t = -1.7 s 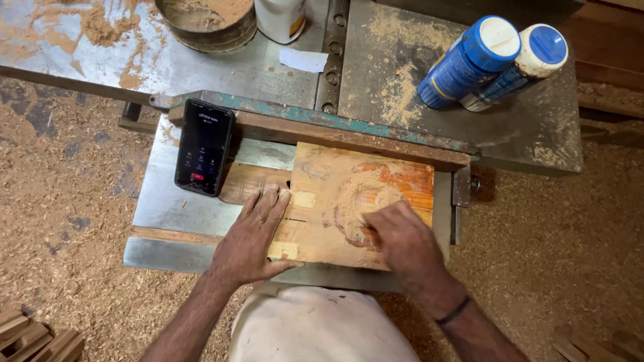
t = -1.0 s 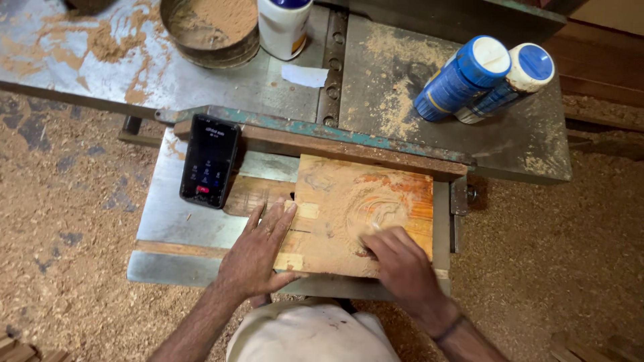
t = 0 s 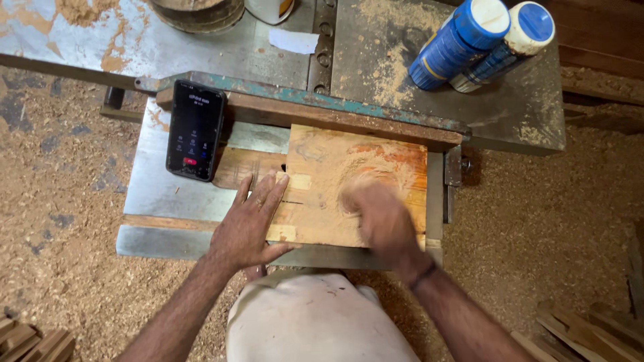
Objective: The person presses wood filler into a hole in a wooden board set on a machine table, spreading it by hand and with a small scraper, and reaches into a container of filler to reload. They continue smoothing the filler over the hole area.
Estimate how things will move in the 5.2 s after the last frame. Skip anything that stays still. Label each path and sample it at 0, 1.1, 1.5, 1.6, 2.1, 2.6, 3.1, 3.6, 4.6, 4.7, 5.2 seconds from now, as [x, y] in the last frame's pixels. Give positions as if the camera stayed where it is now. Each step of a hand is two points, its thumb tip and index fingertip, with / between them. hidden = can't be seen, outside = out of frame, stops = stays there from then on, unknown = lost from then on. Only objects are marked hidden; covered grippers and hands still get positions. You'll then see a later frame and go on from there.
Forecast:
small metal scraper: [348, 201] [377, 212] [372, 203] [377, 181] [366, 186] [376, 183] [409, 171] [366, 146] [368, 200] [380, 189] [424, 167]
left hand: [292, 248]/[281, 177] [295, 249]/[283, 177] [297, 245]/[284, 174] [292, 246]/[284, 174] [291, 243]/[288, 171] [293, 239]/[290, 166] [292, 240]/[287, 170] stops
right hand: [372, 202]/[360, 199] [375, 209]/[371, 203] [377, 197]/[369, 197] [390, 186]/[380, 184] [382, 185]/[379, 182] [381, 188]/[378, 190] [423, 173]/[416, 174] [375, 138]/[374, 142] [397, 201]/[374, 187] [401, 207]/[377, 188] [433, 163]/[434, 166]

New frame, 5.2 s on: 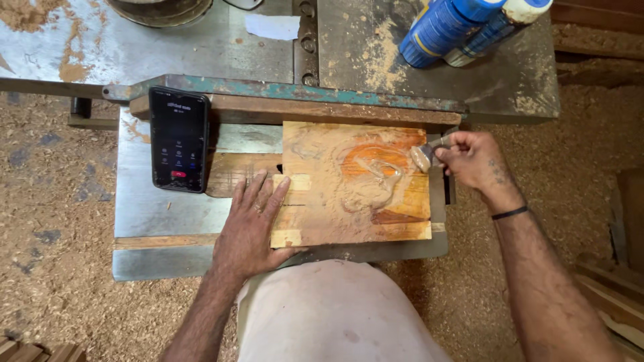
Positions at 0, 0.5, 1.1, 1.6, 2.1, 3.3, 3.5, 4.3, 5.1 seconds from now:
small metal scraper: [427, 155] [385, 205] [380, 227] [397, 224] [396, 237] [370, 249] [420, 230] [367, 213] [363, 208]
left hand: [296, 249]/[285, 178] [295, 251]/[287, 175] [297, 255]/[284, 183] [293, 257]/[280, 187] [293, 255]/[280, 184] [299, 253]/[284, 183] [298, 253]/[286, 181] [294, 259]/[280, 187] [317, 263]/[278, 197]
right hand: [435, 150]/[438, 153] [383, 205]/[388, 213] [384, 246]/[379, 233] [413, 237]/[409, 232] [407, 239]/[411, 247] [377, 275]/[371, 257] [433, 234]/[431, 230] [393, 219]/[372, 208] [365, 203]/[360, 199]

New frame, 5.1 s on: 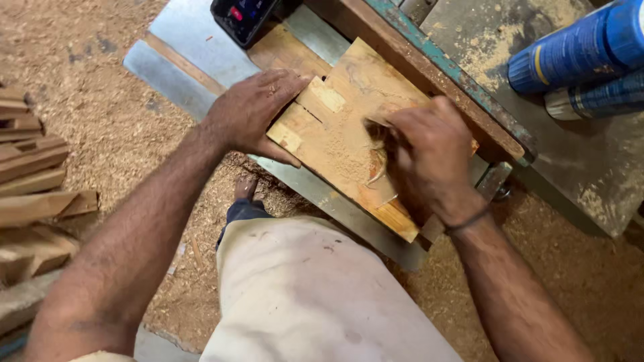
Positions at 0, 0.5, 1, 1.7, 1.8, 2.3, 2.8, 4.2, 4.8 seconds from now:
small metal scraper: [377, 129] [387, 111] [381, 91] [386, 129] [388, 137] [408, 95] [369, 119] [423, 153] [409, 159]
left hand: [296, 169]/[306, 76] [296, 166]/[296, 91] [283, 157]/[286, 82] [289, 149]/[292, 80] [291, 147]/[293, 79] [286, 148]/[292, 84] [277, 137]/[285, 80] [274, 118]/[295, 63] [279, 117]/[297, 65]
right hand: [383, 124]/[380, 118] [397, 107]/[397, 108] [391, 88]/[393, 90] [421, 147]/[409, 126] [414, 153]/[403, 132] [421, 91]/[418, 103] [393, 134]/[385, 117] [430, 159]/[432, 154] [417, 170]/[420, 166]

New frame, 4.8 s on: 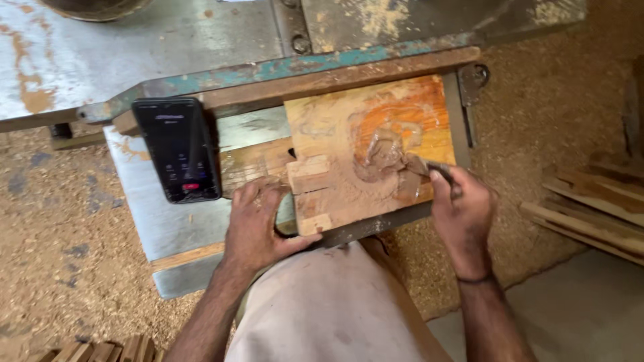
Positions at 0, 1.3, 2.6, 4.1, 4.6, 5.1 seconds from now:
small metal scraper: [427, 168] [399, 159] [365, 187] [412, 177] [454, 166] [428, 138]
left hand: [316, 236]/[284, 187] [318, 244]/[287, 176] [323, 248]/[299, 190] [325, 249]/[300, 195] [324, 246]/[298, 191] [323, 244]/[299, 188]
right hand: [442, 173]/[439, 166] [426, 160]/[418, 148] [390, 190]/[369, 184] [421, 185]/[406, 191] [465, 166]/[464, 160] [430, 141]/[429, 129]

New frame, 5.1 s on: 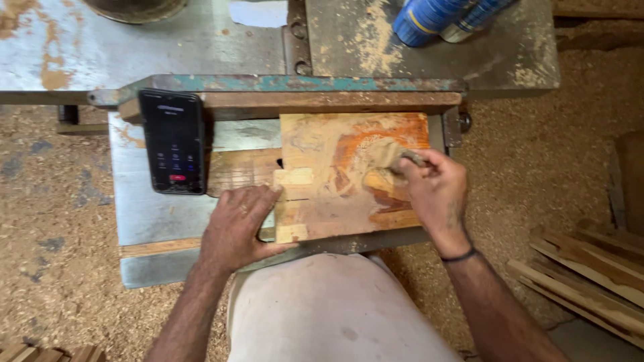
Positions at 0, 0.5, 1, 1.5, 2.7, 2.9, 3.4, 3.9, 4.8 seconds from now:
small metal scraper: [402, 159] [402, 164] [379, 163] [357, 176] [361, 167] [363, 169] [401, 179] [349, 194] [355, 186]
right hand: [404, 161]/[404, 151] [415, 167]/[409, 161] [382, 178]/[376, 163] [374, 177]/[366, 171] [370, 169]/[367, 169] [368, 175]/[369, 186] [406, 182]/[403, 179] [354, 206]/[348, 197] [360, 190]/[364, 189]

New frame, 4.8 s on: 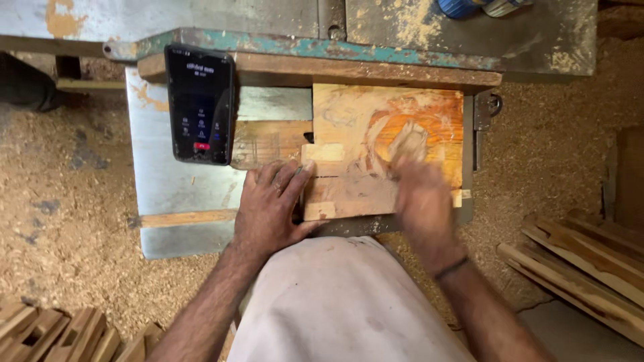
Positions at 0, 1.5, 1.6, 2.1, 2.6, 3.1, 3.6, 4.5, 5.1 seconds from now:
small metal scraper: [399, 167] [430, 183] [450, 176] [439, 133] [463, 144] [429, 151] [453, 178] [412, 215] [415, 175]
right hand: [405, 171]/[408, 171] [448, 191]/[437, 191] [464, 179]/[459, 182] [435, 151]/[428, 168] [473, 145]/[466, 137] [447, 149]/[442, 147] [474, 185]/[467, 180] [429, 226]/[419, 218] [428, 176]/[432, 187]

